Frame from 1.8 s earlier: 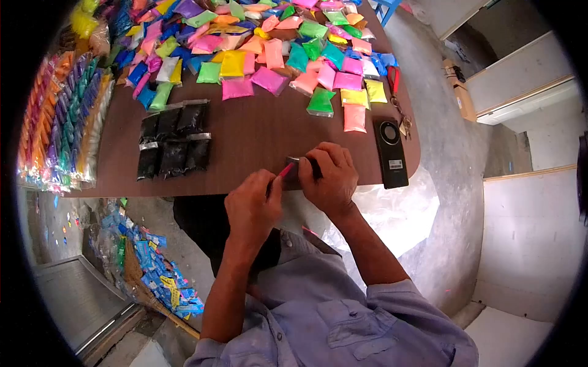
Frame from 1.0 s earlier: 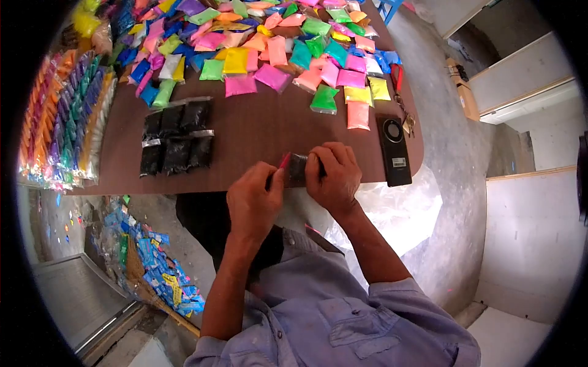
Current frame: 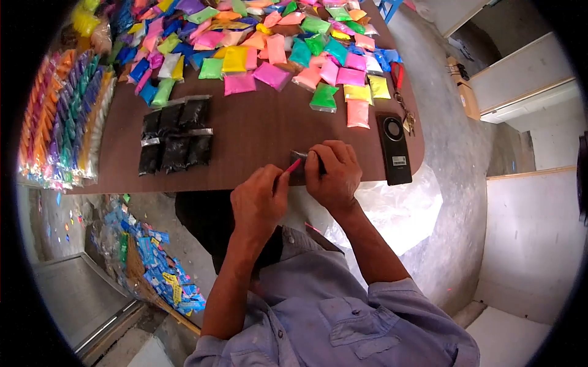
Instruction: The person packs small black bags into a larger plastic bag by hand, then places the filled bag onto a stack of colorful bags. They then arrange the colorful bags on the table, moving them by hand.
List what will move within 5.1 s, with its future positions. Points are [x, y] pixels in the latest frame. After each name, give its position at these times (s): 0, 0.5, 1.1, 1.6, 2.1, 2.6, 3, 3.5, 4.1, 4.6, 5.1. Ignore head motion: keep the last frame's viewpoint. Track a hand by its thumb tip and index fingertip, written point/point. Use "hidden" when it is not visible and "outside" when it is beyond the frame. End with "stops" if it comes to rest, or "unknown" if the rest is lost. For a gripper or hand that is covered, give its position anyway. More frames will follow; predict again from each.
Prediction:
thin pink plastic tool: [289, 170] [288, 175] [279, 167] [269, 164] [271, 164] [276, 158] [266, 155] [295, 164] [309, 159] [303, 149] [297, 148]
left hand: [285, 174]/[279, 177] [284, 181]/[279, 185] [276, 176]/[271, 178] [268, 172]/[264, 177] [270, 171]/[266, 173] [275, 162]/[270, 165] [263, 162]/[260, 167] [289, 168]/[284, 170] [302, 163]/[296, 166] [298, 151]/[292, 155] [295, 149]/[287, 152]
right hand: [312, 152]/[315, 149] [316, 155]/[316, 150] [306, 178]/[311, 156] [301, 177]/[309, 155] [302, 176]/[309, 155] [302, 176]/[309, 155] [315, 158]/[318, 152] [318, 151]/[319, 150] [321, 151]/[323, 148] [324, 151]/[325, 146] [326, 150]/[327, 145]

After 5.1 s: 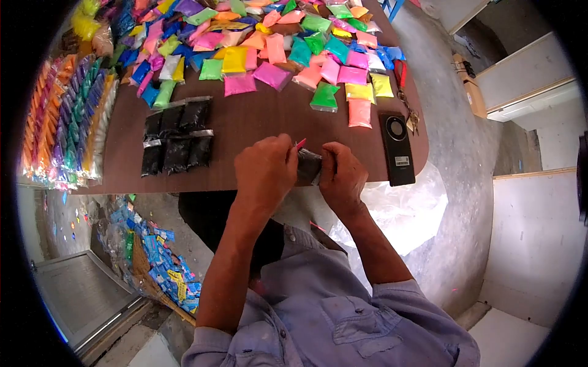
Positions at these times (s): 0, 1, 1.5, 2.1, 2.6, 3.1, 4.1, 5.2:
small black packet: [308, 166] [304, 162] [305, 160] [290, 169] [293, 168] stops
thin pink plastic tool: [297, 149] [301, 170] [264, 160] [262, 160] [274, 173] [277, 170] [280, 164] [274, 172]
left hand: [294, 150]/[286, 153] [296, 177]/[289, 178] [262, 167]/[257, 171] [260, 167]/[255, 171] [271, 181]/[265, 185] [273, 177]/[268, 181] [278, 169]/[273, 173] [273, 179]/[267, 183]
right hand: [326, 151]/[327, 146] [325, 150]/[326, 144] [327, 150]/[327, 142] [302, 193]/[304, 170] [295, 170]/[292, 151] [293, 168]/[298, 150] stops

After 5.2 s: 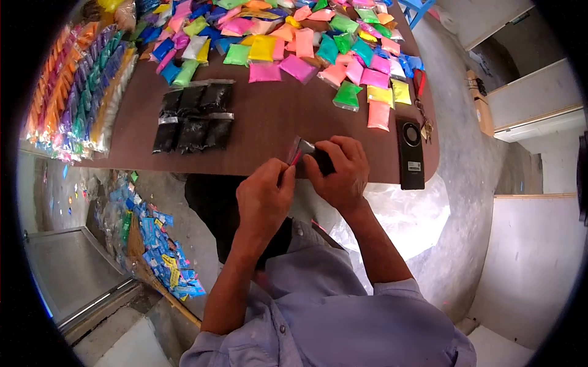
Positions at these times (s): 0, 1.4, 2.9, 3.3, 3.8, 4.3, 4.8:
small black packet: [314, 158] [312, 156] [308, 162] [314, 168] [269, 143] [217, 127] [214, 128]
thin pink plastic tool: [293, 162] [286, 146] [263, 177] [257, 192] [256, 202] hidden hidden
left hand: [292, 168]/[285, 172] [282, 147]/[276, 152] [263, 181]/[258, 184] [259, 195]/[253, 196] [260, 204]/[254, 204] stops
right hand: [310, 158]/[320, 146] [310, 158]/[322, 145] [304, 176]/[314, 150] [310, 178]/[313, 158] [282, 136]/[286, 133] [226, 118]/[233, 122] [229, 121]/[236, 132]

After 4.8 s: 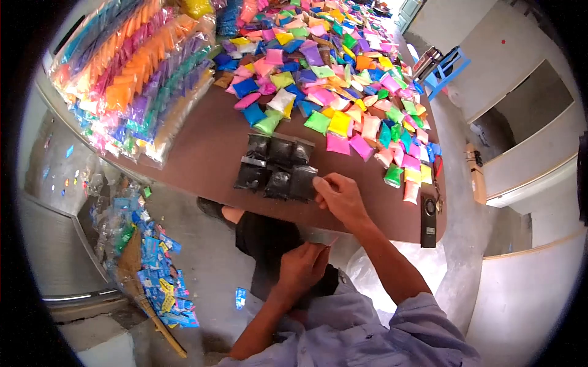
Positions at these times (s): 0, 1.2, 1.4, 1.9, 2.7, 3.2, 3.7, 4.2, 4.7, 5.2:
large clear plastic bag: hidden hidden hidden [398, 276] [431, 270] [397, 268] [394, 248] [384, 246] [377, 252] [381, 235]
left hand: [326, 252]/[323, 250] [183, 184]/[175, 172] [206, 197]/[197, 185] [238, 202]/[231, 189] [389, 281]/[401, 248] [351, 249]/[349, 239] [342, 239]/[340, 232] [322, 247]/[317, 235] [372, 277]/[376, 266] [357, 278]/[369, 266]
right hand: [315, 180]/[315, 190] [397, 281]/[401, 282] [398, 275]/[404, 277] [417, 277]/[417, 281] [465, 260]/[461, 261] [441, 256]/[434, 263] [444, 245]/[432, 252] [439, 241]/[427, 244] stops

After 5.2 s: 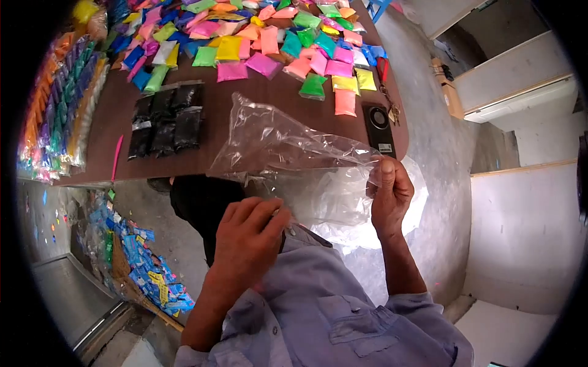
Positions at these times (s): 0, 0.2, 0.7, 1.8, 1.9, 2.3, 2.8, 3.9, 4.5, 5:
large clear plastic bag: [296, 165] [290, 161] [303, 144] [288, 151] [288, 155] [307, 160] [298, 166] [277, 175] [294, 173] [291, 178]
left hand: [276, 229]/[285, 211] [308, 238]/[305, 195] [300, 240]/[313, 229] [319, 224]/[315, 217] [319, 226]/[317, 218] [300, 231]/[298, 216] [306, 220]/[301, 211] [303, 208]/[292, 202] [291, 201]/[280, 197] [293, 201]/[282, 199]
right hand: [385, 163]/[369, 162] [380, 167]/[365, 163] [375, 169]/[363, 164] [352, 180]/[328, 171] [337, 178]/[318, 178] [342, 176]/[335, 184] [323, 194]/[322, 195] [321, 208]/[322, 178] [317, 179]/[316, 170] [326, 152]/[323, 150]

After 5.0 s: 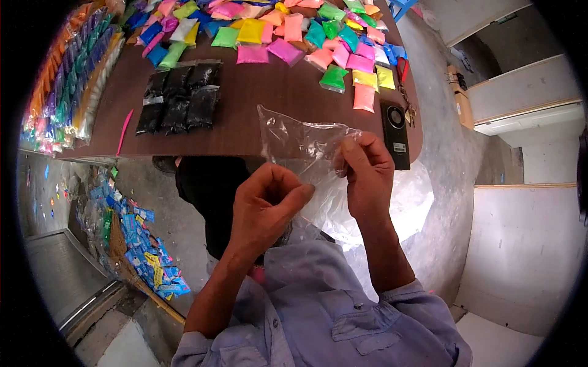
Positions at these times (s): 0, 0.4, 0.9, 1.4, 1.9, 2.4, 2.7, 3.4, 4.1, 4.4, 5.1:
large clear plastic bag: [308, 167] [310, 163] [299, 163] [284, 147] [294, 131] [278, 113] [284, 108] [296, 114] [301, 116] [296, 122] [291, 113]
left hand: [307, 190]/[297, 188] [314, 216]/[304, 208] [302, 229]/[302, 232] [299, 201]/[303, 203] [292, 183]/[301, 166] [284, 134]/[294, 127] [296, 154]/[291, 137] [296, 133]/[309, 112] [314, 115]/[315, 89] [300, 87]/[291, 63] [321, 135]/[318, 95]
right hand: [346, 143]/[343, 141] [363, 129]/[357, 135] [361, 117]/[354, 122] [333, 140]/[314, 134] [333, 125]/[319, 123] [321, 158]/[317, 166] [329, 152]/[324, 159] [335, 154]/[329, 149] [335, 162]/[337, 146] [335, 177]/[334, 158] [341, 161]/[338, 147]

